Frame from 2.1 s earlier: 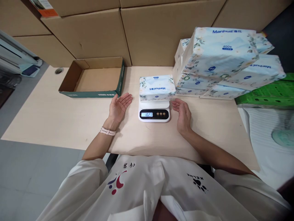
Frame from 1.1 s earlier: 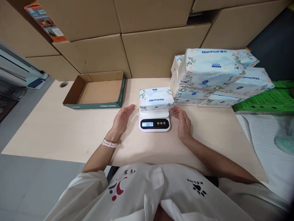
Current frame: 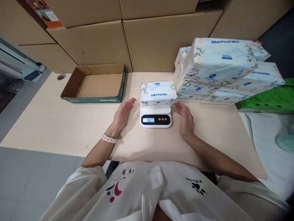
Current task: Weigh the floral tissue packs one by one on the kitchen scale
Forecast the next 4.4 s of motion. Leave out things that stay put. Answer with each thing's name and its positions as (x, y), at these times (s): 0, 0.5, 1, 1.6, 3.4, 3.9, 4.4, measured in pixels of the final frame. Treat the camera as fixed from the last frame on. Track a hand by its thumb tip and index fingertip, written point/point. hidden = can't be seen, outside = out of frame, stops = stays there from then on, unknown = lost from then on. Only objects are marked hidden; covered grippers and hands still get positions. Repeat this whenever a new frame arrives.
floral tissue pack: (158, 93) (152, 84) (94, 78) (79, 77) (84, 76) stops
floral tissue pack: (221, 60) (221, 60) (221, 60) (221, 60) (206, 59) (152, 93) (155, 95)
left hand: (126, 100)/(135, 100) (136, 92)/(141, 85) (90, 81)/(86, 76) (94, 82)/(102, 81) (173, 52)/(184, 40) unknown
right hand: (184, 106)/(176, 102) (168, 93)/(168, 85) (109, 84)/(107, 74) (112, 90)/(117, 94) (230, 84)/(234, 64) (166, 108)/(167, 95) (181, 106)/(176, 99)

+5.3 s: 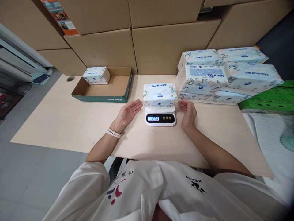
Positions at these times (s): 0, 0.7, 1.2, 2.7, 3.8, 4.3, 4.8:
floral tissue pack: (160, 95) (160, 95) (160, 95) (160, 95) (110, 83) (116, 74) (117, 75)
left hand: (134, 102)/(140, 101) (134, 102)/(140, 102) (135, 103)/(141, 102) (139, 105)/(143, 101) (114, 85)/(103, 78) (121, 88)/(119, 85) (158, 75)/(161, 73)
right hand: (190, 101)/(180, 102) (190, 101)/(180, 102) (189, 101)/(179, 103) (186, 103)/(177, 101) (121, 91)/(122, 85) (124, 101)/(121, 96) (226, 98)/(226, 92)

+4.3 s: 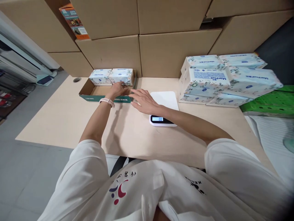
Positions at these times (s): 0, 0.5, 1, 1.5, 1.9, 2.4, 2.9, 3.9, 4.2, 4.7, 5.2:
floral tissue pack: (206, 82) (206, 82) (198, 83) (168, 95) stops
left hand: (127, 89)/(124, 87) (165, 77)/(166, 75) (184, 85)/(185, 73) (157, 104)/(157, 95) (143, 100)/(144, 98) (146, 103)/(151, 101) (143, 100)/(149, 101) stops
right hand: (131, 101)/(127, 97) (230, 100)/(230, 94) (208, 97)/(210, 89) (180, 106)/(181, 98) (189, 102)/(187, 101) (189, 103)/(185, 103) (189, 103)/(185, 103) (187, 103)/(184, 104) (188, 102)/(184, 105) (188, 103)/(184, 105) (185, 106)/(184, 105)

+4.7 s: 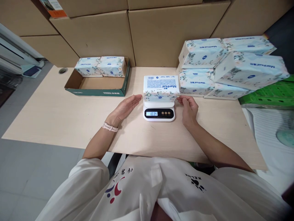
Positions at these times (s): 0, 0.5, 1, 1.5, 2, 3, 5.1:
floral tissue pack: (161, 88) (161, 88) (161, 88) (161, 88) (159, 87) (86, 79) (86, 79)
left hand: (135, 95)/(141, 97) (135, 95)/(141, 97) (134, 92)/(142, 94) (135, 92)/(145, 93) (142, 95)/(146, 88) (92, 89)/(81, 80) (183, 86)/(176, 67)
right hand: (183, 96)/(179, 98) (181, 99)/(179, 98) (181, 98)/(179, 98) (187, 97)/(177, 94) (176, 95)/(172, 88) (104, 81)/(105, 80) (203, 96)/(211, 88)

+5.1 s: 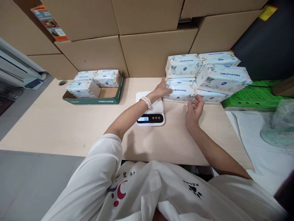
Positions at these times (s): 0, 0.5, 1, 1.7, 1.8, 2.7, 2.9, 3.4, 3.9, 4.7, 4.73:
floral tissue pack: (180, 90) (182, 85) (149, 95) stops
right hand: (189, 102)/(195, 95) (189, 98)/(198, 85) (162, 101)/(163, 90) (179, 97)/(172, 99) (179, 97)/(172, 99) (174, 99)/(171, 102) (175, 99)/(171, 102) (173, 100)/(171, 102) stops

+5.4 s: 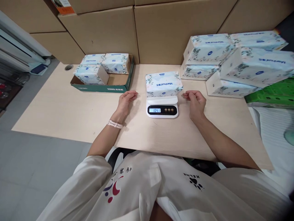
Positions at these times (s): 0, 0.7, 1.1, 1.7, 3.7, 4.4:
floral tissue pack: (164, 84) (164, 85) (146, 70) (111, 68) (113, 75) (113, 75)
floral tissue pack: (260, 66) (260, 66) (260, 66) (260, 66) (166, 84) (165, 86)
left hand: (134, 94)/(135, 93) (144, 91)/(147, 86) unknown
right hand: (189, 90)/(186, 94) (188, 89)/(180, 87) (159, 81)/(157, 74) (120, 74)/(123, 73) (181, 88)/(175, 79) (197, 86)/(184, 85)

